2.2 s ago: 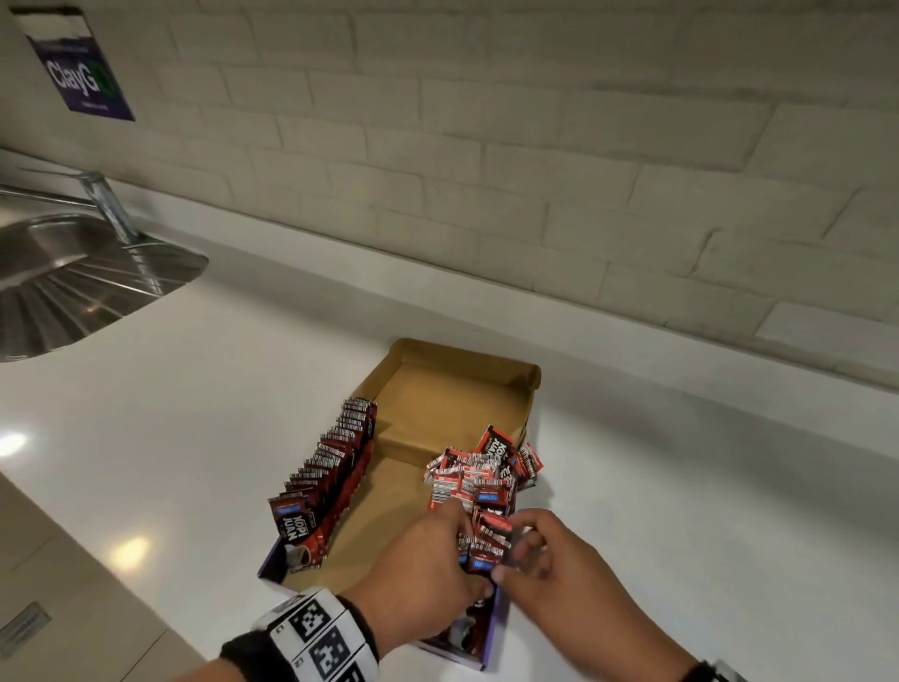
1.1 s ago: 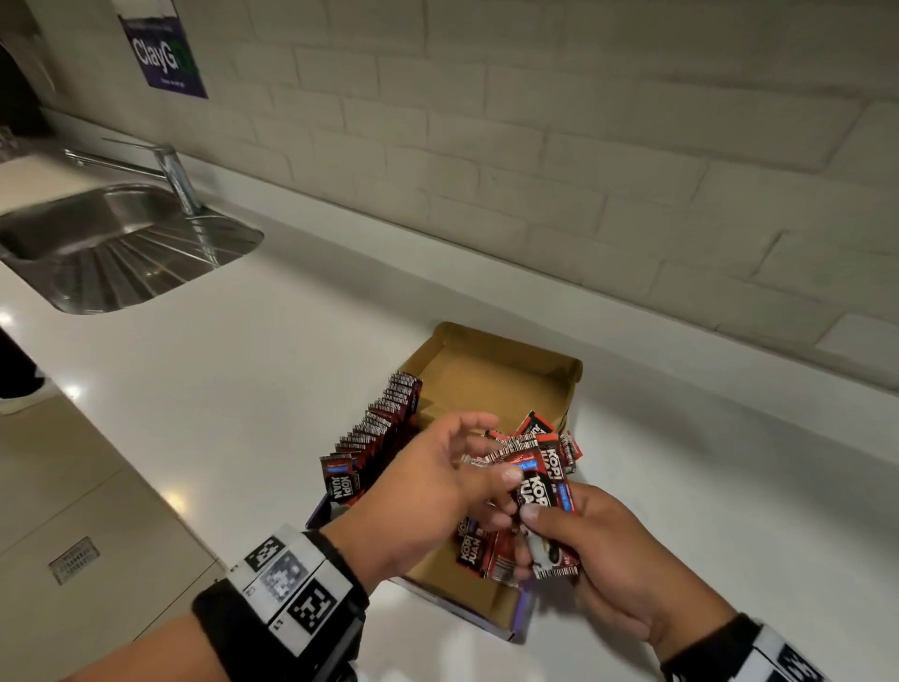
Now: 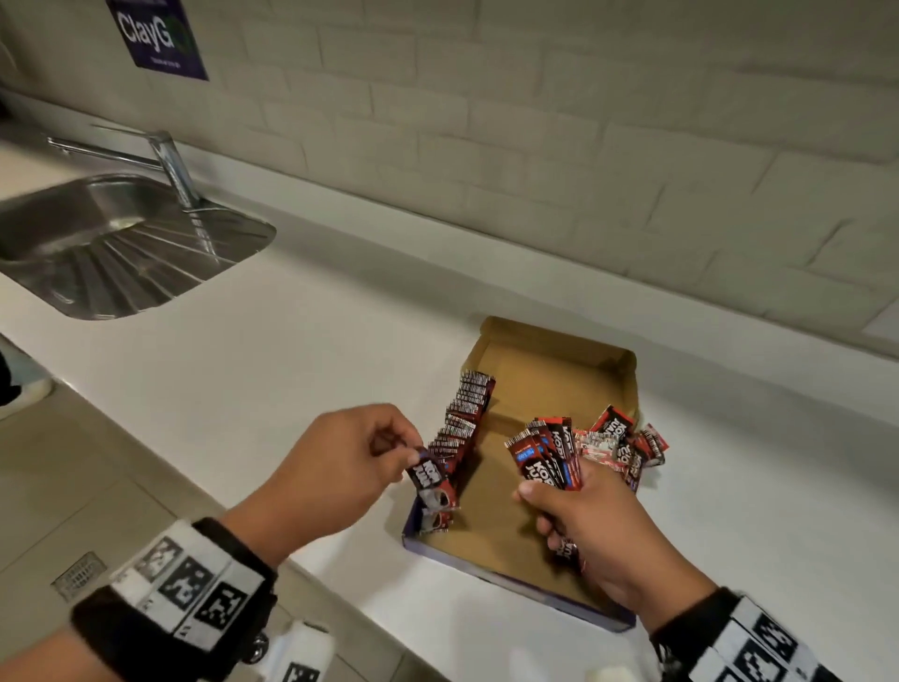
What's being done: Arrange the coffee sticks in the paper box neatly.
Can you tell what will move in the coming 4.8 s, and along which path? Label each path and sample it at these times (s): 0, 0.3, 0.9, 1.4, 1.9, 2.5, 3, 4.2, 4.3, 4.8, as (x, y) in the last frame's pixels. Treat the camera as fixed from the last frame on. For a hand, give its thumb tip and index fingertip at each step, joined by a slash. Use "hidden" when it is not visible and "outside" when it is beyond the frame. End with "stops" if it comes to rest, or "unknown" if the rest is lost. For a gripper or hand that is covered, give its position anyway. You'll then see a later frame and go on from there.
small bunch of red coffee sticks: (548, 464) (543, 474) (540, 490) (529, 478) (469, 547) (447, 565) (437, 568) (477, 541) (508, 514) (541, 452)
red Kopi Juan coffee stick: (431, 482) (432, 502) (434, 504) (431, 525) hidden hidden hidden hidden hidden hidden
red Kopi Juan coffee stick: hidden hidden hidden (480, 475) (427, 506) (433, 509) stops
left hand: (416, 455)/(417, 452) (432, 483)/(435, 477) (435, 474)/(432, 461) (459, 459)/(442, 456) (422, 484)/(412, 482) (427, 516)/(423, 472) (420, 511)/(450, 467) (398, 516)/(407, 446) (383, 510)/(393, 443) (501, 460)/(497, 452)
right hand: (519, 485)/(525, 486) (519, 500)/(524, 500) (543, 517)/(519, 499) (507, 505)/(500, 491) (469, 565)/(460, 566) (468, 570)/(426, 555) (468, 566)/(448, 546) (476, 538)/(476, 529) (496, 539)/(497, 526) (500, 499)/(494, 459)

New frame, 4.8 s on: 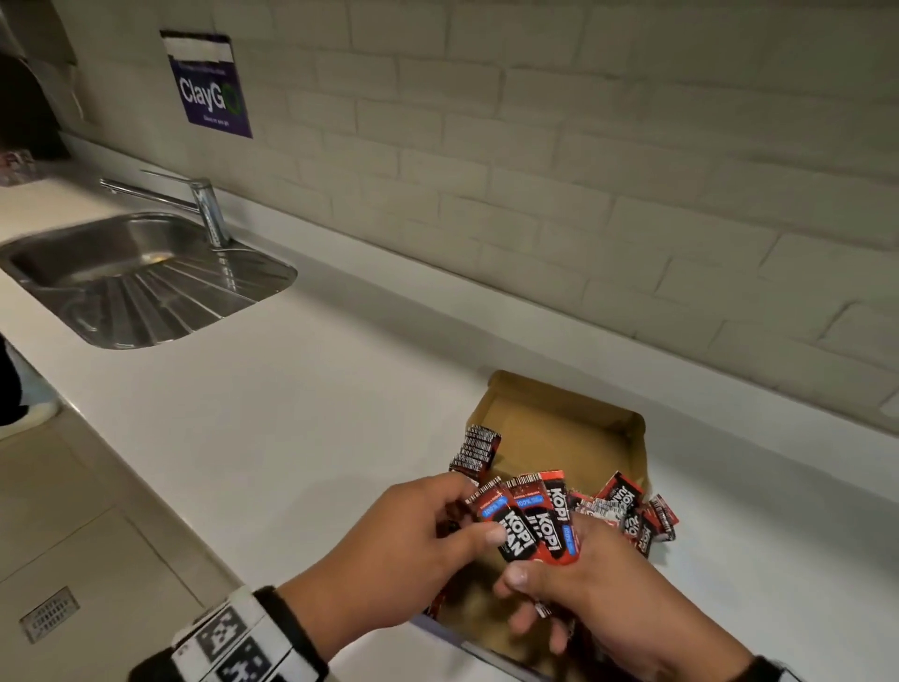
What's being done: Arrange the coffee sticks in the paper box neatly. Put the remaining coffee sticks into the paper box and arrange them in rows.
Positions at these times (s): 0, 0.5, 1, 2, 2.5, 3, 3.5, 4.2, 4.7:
small bunch of red coffee sticks: (545, 520) (567, 543) (547, 576) (480, 549) (466, 549) (479, 553) (471, 549) (487, 546) (564, 526)
red Kopi Juan coffee stick: (511, 532) (511, 546) (431, 538) (428, 577) stops
left hand: (504, 527)/(500, 518) (491, 541)/(488, 548) (419, 525)/(421, 529) (425, 564)/(424, 517) (412, 577)/(449, 534) (419, 599)/(427, 513) (435, 524)/(454, 513) (435, 522)/(448, 505) (500, 483)/(495, 468)
right hand: (501, 569)/(496, 524) (525, 570)/(527, 559) (521, 610)/(532, 608) (438, 599)/(451, 566) (428, 600)/(434, 565) (438, 604)/(470, 578) (427, 595)/(441, 568) (438, 595)/(457, 572) (540, 561)/(503, 542)

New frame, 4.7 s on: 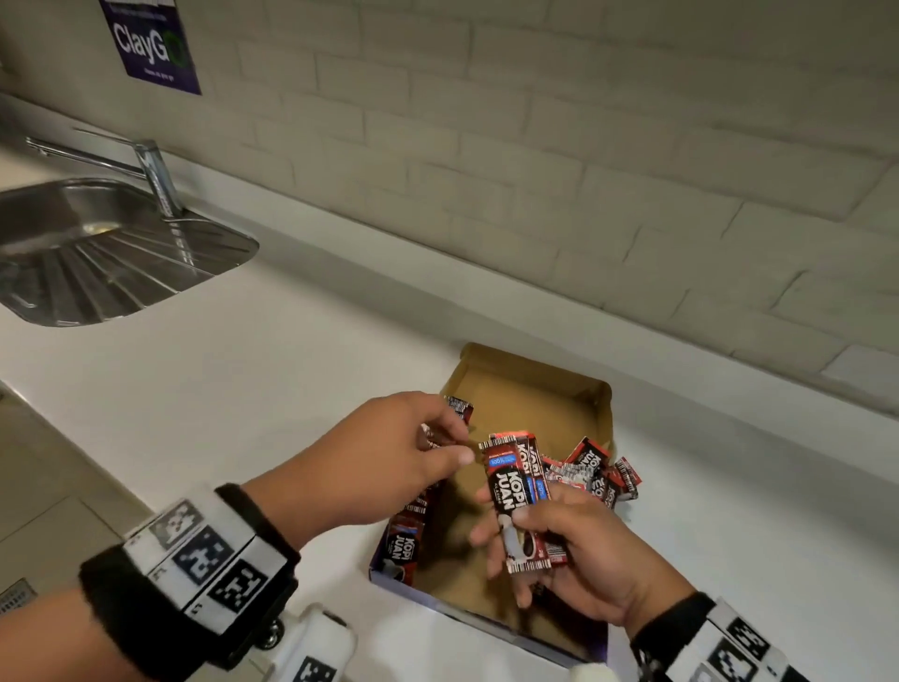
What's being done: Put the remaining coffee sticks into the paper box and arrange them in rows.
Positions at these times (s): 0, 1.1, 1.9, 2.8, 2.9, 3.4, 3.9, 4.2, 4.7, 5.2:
small bunch of red coffee sticks: (534, 489) (637, 508) (643, 514) (628, 460) (645, 458) (597, 446) (607, 460) (663, 434) (595, 452) (622, 440)
red Kopi Juan coffee stick: (511, 499) (497, 426) (484, 434) hidden hidden hidden (500, 434) stops
red Kopi Juan coffee stick: hidden hidden hidden (599, 416) (605, 418) (595, 467) (572, 442) (598, 449) (565, 426) (553, 382)
left hand: (471, 449)/(467, 436) (494, 393)/(491, 398) (478, 411)/(479, 410) (580, 419)/(561, 421) (579, 435)/(562, 433) (575, 419)/(557, 399) (526, 402)/(516, 413) (526, 485)/(505, 486) (538, 433)/(528, 427) (517, 363)/(508, 370)
right hand: (511, 523)/(475, 507) (603, 530)/(596, 526) (611, 538)/(600, 528) (595, 458)/(569, 464) (627, 441)/(585, 470) (550, 460)/(551, 461) (558, 475)/(559, 462) (596, 442)/(603, 434) (540, 468)/(546, 452) (587, 444)/(583, 438)

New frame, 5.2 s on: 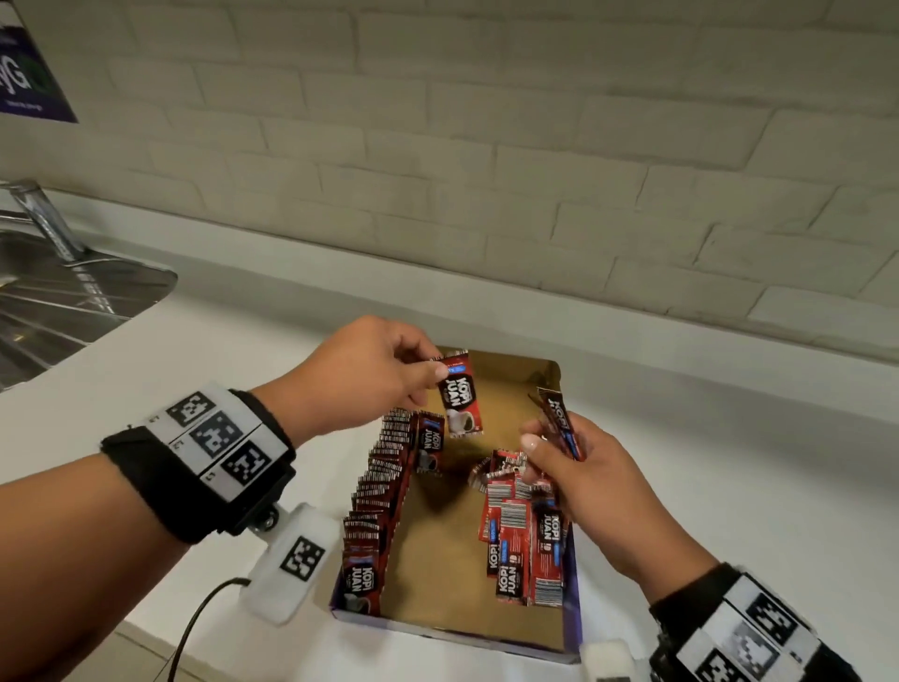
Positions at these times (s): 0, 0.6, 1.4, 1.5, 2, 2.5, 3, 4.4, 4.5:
small bunch of red coffee sticks: (560, 426) (577, 456) (547, 463) (548, 458) (579, 435) (560, 441) (599, 421) hidden hidden
red Kopi Juan coffee stick: (458, 392) (430, 445) (435, 458) (435, 458) (435, 458) (435, 458) hidden hidden hidden
red Kopi Juan coffee stick: hidden hidden hidden (511, 468) (510, 448) (514, 472) (539, 456) (427, 454) (426, 452)
left hand: (445, 367)/(437, 374) (426, 430)/(425, 425) (470, 385)/(461, 367) (517, 431)/(511, 404) (534, 469)/(524, 452) (516, 406)/(507, 413) (520, 523)/(500, 512) (420, 420)/(427, 429) (418, 421)/(428, 428)
right hand: (527, 436)/(523, 431) (572, 471)/(547, 463) (533, 470)/(522, 455) (519, 475)/(514, 466) (546, 426)/(531, 446) (516, 453)/(511, 443) (548, 428)/(570, 454) (562, 467)/(540, 452) (560, 469)/(540, 450)

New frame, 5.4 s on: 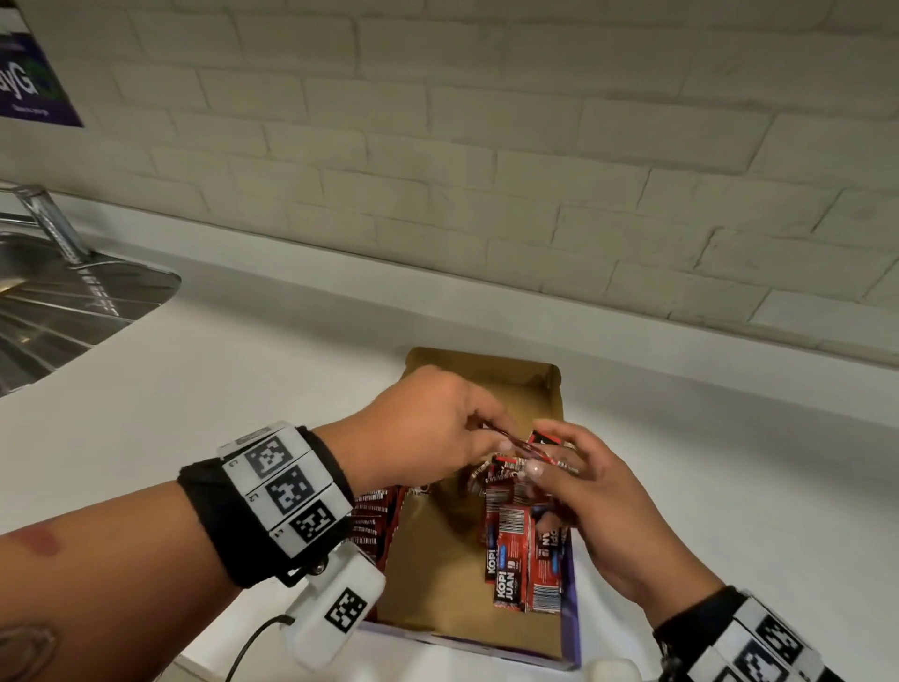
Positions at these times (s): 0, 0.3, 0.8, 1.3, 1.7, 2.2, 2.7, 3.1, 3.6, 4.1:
red Kopi Juan coffee stick: (523, 444) (537, 414) (508, 431) (425, 457) stops
left hand: (510, 435)/(522, 433) (501, 456)/(529, 408) (475, 417)/(476, 385) (422, 434)/(426, 432) (425, 440)/(418, 437) (410, 429)/(414, 409) (436, 459)/(465, 421) (469, 475)/(482, 438) (508, 611)/(474, 510) (529, 601)/(483, 538)
right hand: (529, 463)/(529, 435) (557, 434)/(535, 416) (533, 448)/(523, 441) (562, 498)/(561, 490) (530, 539)/(533, 475) (526, 562)/(530, 510) (550, 568)/(558, 562) (559, 577)/(573, 573) (566, 562)/(567, 556) (537, 565)/(548, 551)

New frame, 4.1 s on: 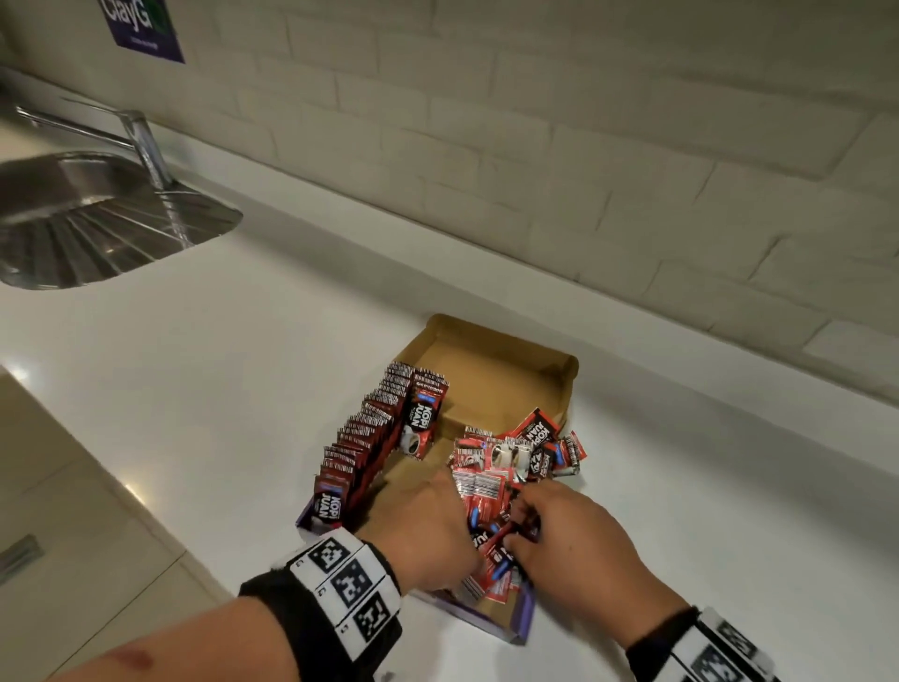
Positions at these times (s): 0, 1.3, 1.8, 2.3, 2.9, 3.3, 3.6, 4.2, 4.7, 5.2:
large bunch of red coffee sticks: (487, 527) (499, 473) (524, 488) (541, 510) (539, 448) (522, 431) (494, 410) (511, 409) (538, 449) (542, 450)
red Kopi Juan coffee stick: hidden hidden hidden hidden hidden (432, 384) (432, 385) (448, 388) (418, 412) (417, 417)
left hand: (486, 565)/(457, 498) (510, 495)/(517, 461) (545, 528)/(529, 525) (502, 514)/(549, 478) (510, 558)/(529, 559) (407, 349)/(411, 355) (416, 353)/(415, 351) (416, 358)/(414, 361) (418, 376)/(412, 373) (428, 387)/(418, 390)
right hand: (502, 534)/(517, 523) (494, 530)/(511, 451) (504, 514)/(461, 499) (515, 492)/(501, 471) (511, 436)/(505, 432) (490, 420)/(481, 420) (441, 420)/(453, 408) (456, 417)/(484, 404) (518, 427)/(522, 430) (536, 459)/(531, 434)

